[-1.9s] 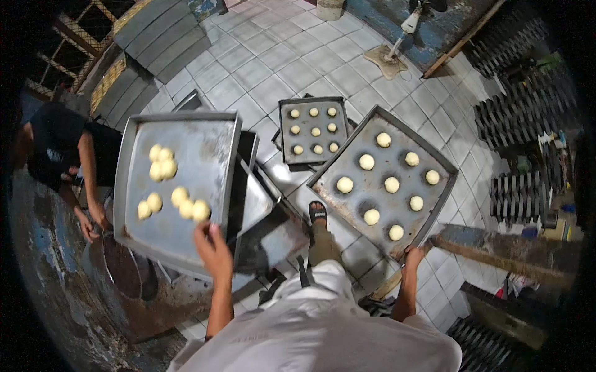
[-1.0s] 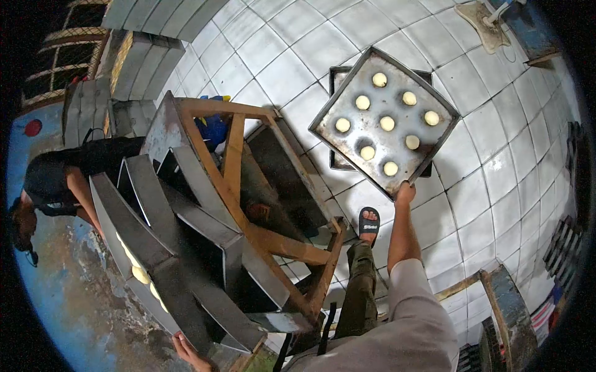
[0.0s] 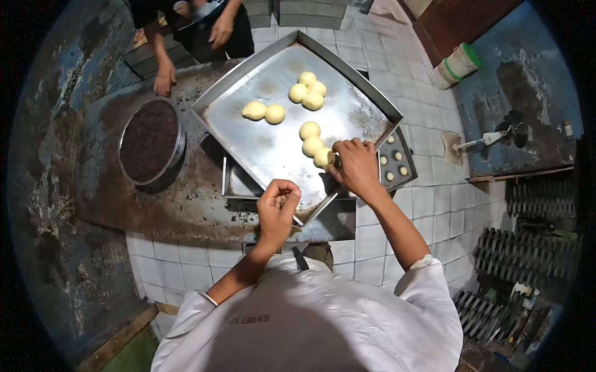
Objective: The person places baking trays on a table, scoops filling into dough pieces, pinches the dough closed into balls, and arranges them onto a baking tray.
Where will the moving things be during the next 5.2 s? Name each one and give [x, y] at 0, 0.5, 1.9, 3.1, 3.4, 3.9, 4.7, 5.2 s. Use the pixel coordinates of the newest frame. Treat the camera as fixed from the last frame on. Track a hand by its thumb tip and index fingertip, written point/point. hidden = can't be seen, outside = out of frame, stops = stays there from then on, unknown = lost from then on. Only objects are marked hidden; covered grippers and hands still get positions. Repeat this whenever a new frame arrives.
metal spoon: hidden hidden [257, 215] [155, 192] [224, 222] [264, 238] hidden hidden
pale dough ball: [324, 157] [334, 170] [173, 219] [170, 194] [203, 202] [229, 217] [220, 218] [175, 207]
left hand: [297, 191]/[296, 190] [271, 206]/[271, 202] [140, 222]/[150, 214] [133, 196]/[140, 189] [166, 201]/[175, 195] [196, 222]/[206, 217] [198, 246]/[198, 221] [143, 220]/[142, 208]
right hand: [332, 168]/[339, 151] [338, 180]/[341, 182] [258, 228]/[261, 225] [151, 198]/[152, 196] [222, 227]/[226, 227] [264, 243]/[267, 246] [210, 249]/[200, 221] [159, 246]/[144, 227]

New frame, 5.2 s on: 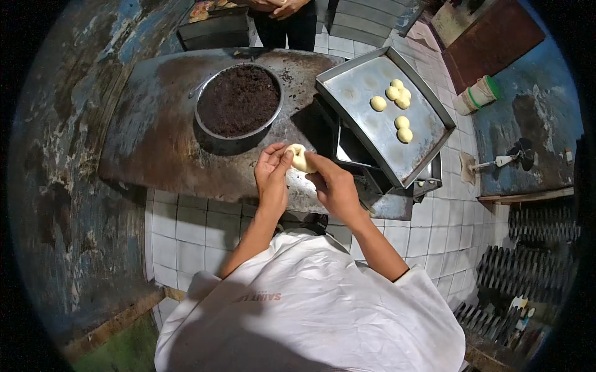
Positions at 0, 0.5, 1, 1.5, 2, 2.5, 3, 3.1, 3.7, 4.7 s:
pale dough ball: [299, 158] [281, 161] [271, 157] [270, 156] [270, 154] [290, 159] [351, 176] [363, 170] [395, 152] [394, 153]
left hand: [291, 154]/[286, 145] [270, 151]/[278, 140] [259, 149]/[276, 139] [260, 149]/[272, 141] [260, 148]/[272, 142] [280, 143]/[288, 144] [352, 156]/[360, 166] [375, 172]/[377, 184] [313, 199]/[314, 192] [319, 188]/[320, 185]
right hand: [312, 181]/[309, 157] [288, 177]/[286, 157] [276, 159]/[280, 150] [272, 152]/[280, 142] [276, 170]/[276, 153] [290, 169]/[295, 146] [355, 168]/[354, 157] [364, 185]/[359, 178] [397, 168]/[398, 149] [412, 141]/[410, 136]

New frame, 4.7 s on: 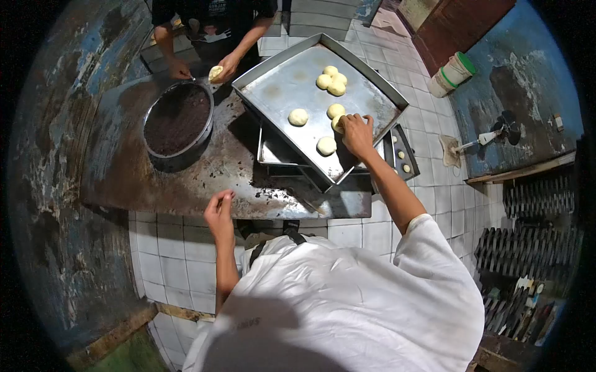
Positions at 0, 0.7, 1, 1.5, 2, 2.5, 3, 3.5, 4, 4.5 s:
metal spoon: [310, 206] [310, 206] [305, 202] [297, 196] [174, 146] [174, 157] [288, 200] hidden hidden hidden
pale dough ball: [339, 124] [337, 145] [284, 178] [199, 191] [156, 186] [164, 170] [223, 159] [257, 177] [228, 173] [181, 171]
left hand: [227, 195]/[230, 192] [333, 141]/[334, 136] [275, 166]/[285, 163] [186, 188]/[192, 184] [145, 182]/[150, 180] [150, 167]/[157, 163] [197, 153]/[214, 148] [226, 164]/[247, 162] [229, 187]/[224, 165] [165, 168]/[177, 157]
right hand: [345, 129]/[343, 123] [362, 128]/[347, 131] [294, 163]/[285, 169] [303, 205]/[303, 198] [177, 141]/[172, 139] [177, 156]/[176, 154] [288, 198]/[290, 201] [272, 159]/[260, 158] [242, 180]/[233, 161] [192, 179]/[191, 159]

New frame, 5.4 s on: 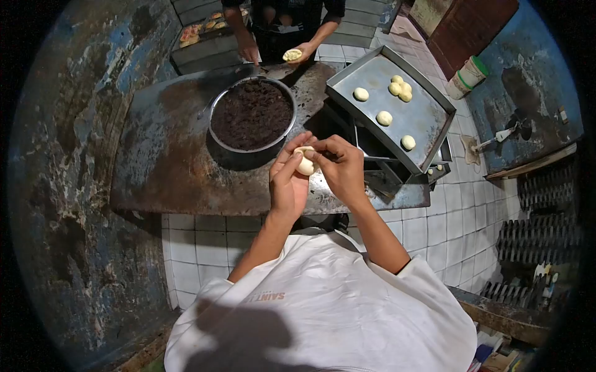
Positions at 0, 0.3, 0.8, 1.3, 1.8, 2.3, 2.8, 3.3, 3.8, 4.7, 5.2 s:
metal spoon: [380, 193] [380, 193] [380, 193] [380, 193] [380, 193] [380, 193] [380, 193] [380, 193] [365, 184] [326, 162] [253, 144]
pale dough ball: [304, 161] [298, 162] [318, 166] [366, 161] [418, 142] [421, 123] stops
pale dough ball: [405, 96] [405, 96] [405, 96] [405, 96] [405, 96] [405, 96] [405, 96] [432, 101] [404, 145] [256, 176] [230, 181]
left hand: [298, 152]/[306, 144] [284, 153]/[293, 148] [309, 148]/[316, 150] [364, 142]/[373, 148] [367, 157]/[367, 152] [326, 182]/[323, 177] [301, 198]/[298, 193] [366, 157]/[366, 153] [411, 142]/[409, 138] [238, 171]/[247, 166] [209, 182]/[218, 175]
right hand: [309, 156]/[311, 147] [304, 172]/[301, 154] [320, 158]/[322, 151] [375, 149]/[373, 146] [425, 146]/[419, 135] [425, 96]/[429, 90] [416, 97]/[417, 91] [439, 103]/[440, 100] [422, 131]/[413, 136] [339, 169]/[337, 160] [260, 140]/[261, 138]

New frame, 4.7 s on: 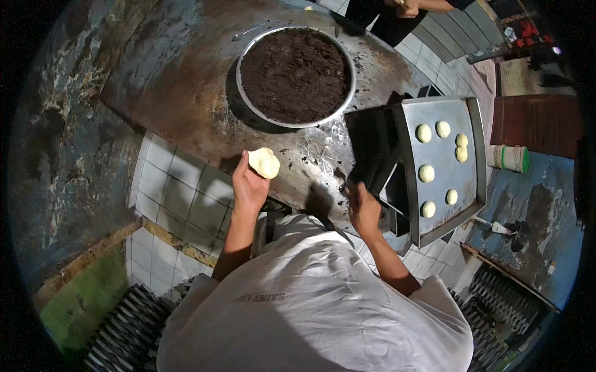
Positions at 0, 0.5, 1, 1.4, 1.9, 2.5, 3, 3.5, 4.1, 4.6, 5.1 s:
metal spoon: [346, 184] [281, 116] [330, 173] [363, 220] [363, 220] hidden hidden hidden hidden hidden hidden
pale dough ball: [264, 163] [232, 148] [320, 166] [370, 210] [368, 227] [354, 221] [336, 218] [311, 227] [309, 231] [321, 231] [363, 218]
left hand: [246, 152]/[260, 148] [207, 142]/[221, 135] [307, 155]/[320, 152] [361, 199]/[377, 195] [360, 219]/[377, 216] [351, 228]/[356, 213] [331, 221]/[332, 201] [307, 240]/[318, 225] [298, 247]/[323, 225] [312, 238]/[328, 236] [374, 205]/[378, 213]
right hand: [353, 201]/[358, 192] [289, 117]/[293, 114] [333, 183]/[337, 182] [374, 229]/[374, 230] [370, 230]/[368, 230] [353, 241]/[364, 217] [338, 249]/[352, 233] [313, 247]/[331, 225] [314, 244]/[321, 236] [315, 238]/[323, 233] [367, 232]/[378, 220]

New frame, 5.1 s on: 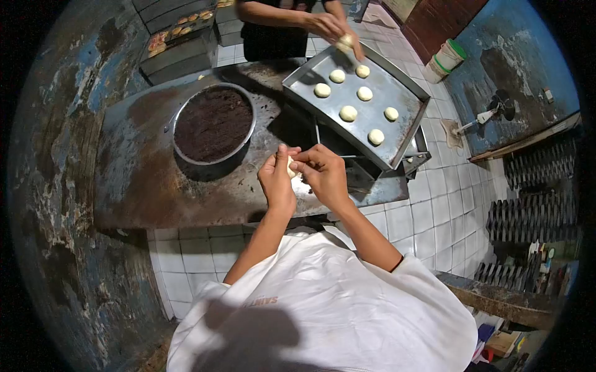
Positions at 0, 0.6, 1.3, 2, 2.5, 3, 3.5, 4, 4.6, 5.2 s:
metal spoon: hidden hidden hidden hidden hidden [347, 187] [224, 149] [220, 150] [330, 186] hidden
pale dough ball: [292, 166] [383, 96] [382, 86] [381, 78] stops
pale dough ball: [362, 71] [362, 71] [362, 71] [367, 86] [339, 153] [264, 188] [210, 201] [206, 186] [295, 156] [334, 172]
left hand: [280, 147]/[294, 153] [326, 138]/[329, 135] [278, 202]/[279, 198] [338, 122]/[335, 118] [335, 141]/[341, 138] [243, 178]/[256, 175] [189, 191]/[202, 190] [189, 184]/[196, 179] [268, 148]/[287, 143] [323, 174]/[321, 165]
right hand: [294, 170]/[296, 156] [386, 99]/[383, 90] [376, 74]/[377, 66] [379, 79]/[371, 82] [343, 134]/[337, 144] [352, 193]/[350, 183] [233, 146]/[228, 143] [230, 145]/[233, 144] [338, 187]/[339, 190] [346, 176]/[336, 160]

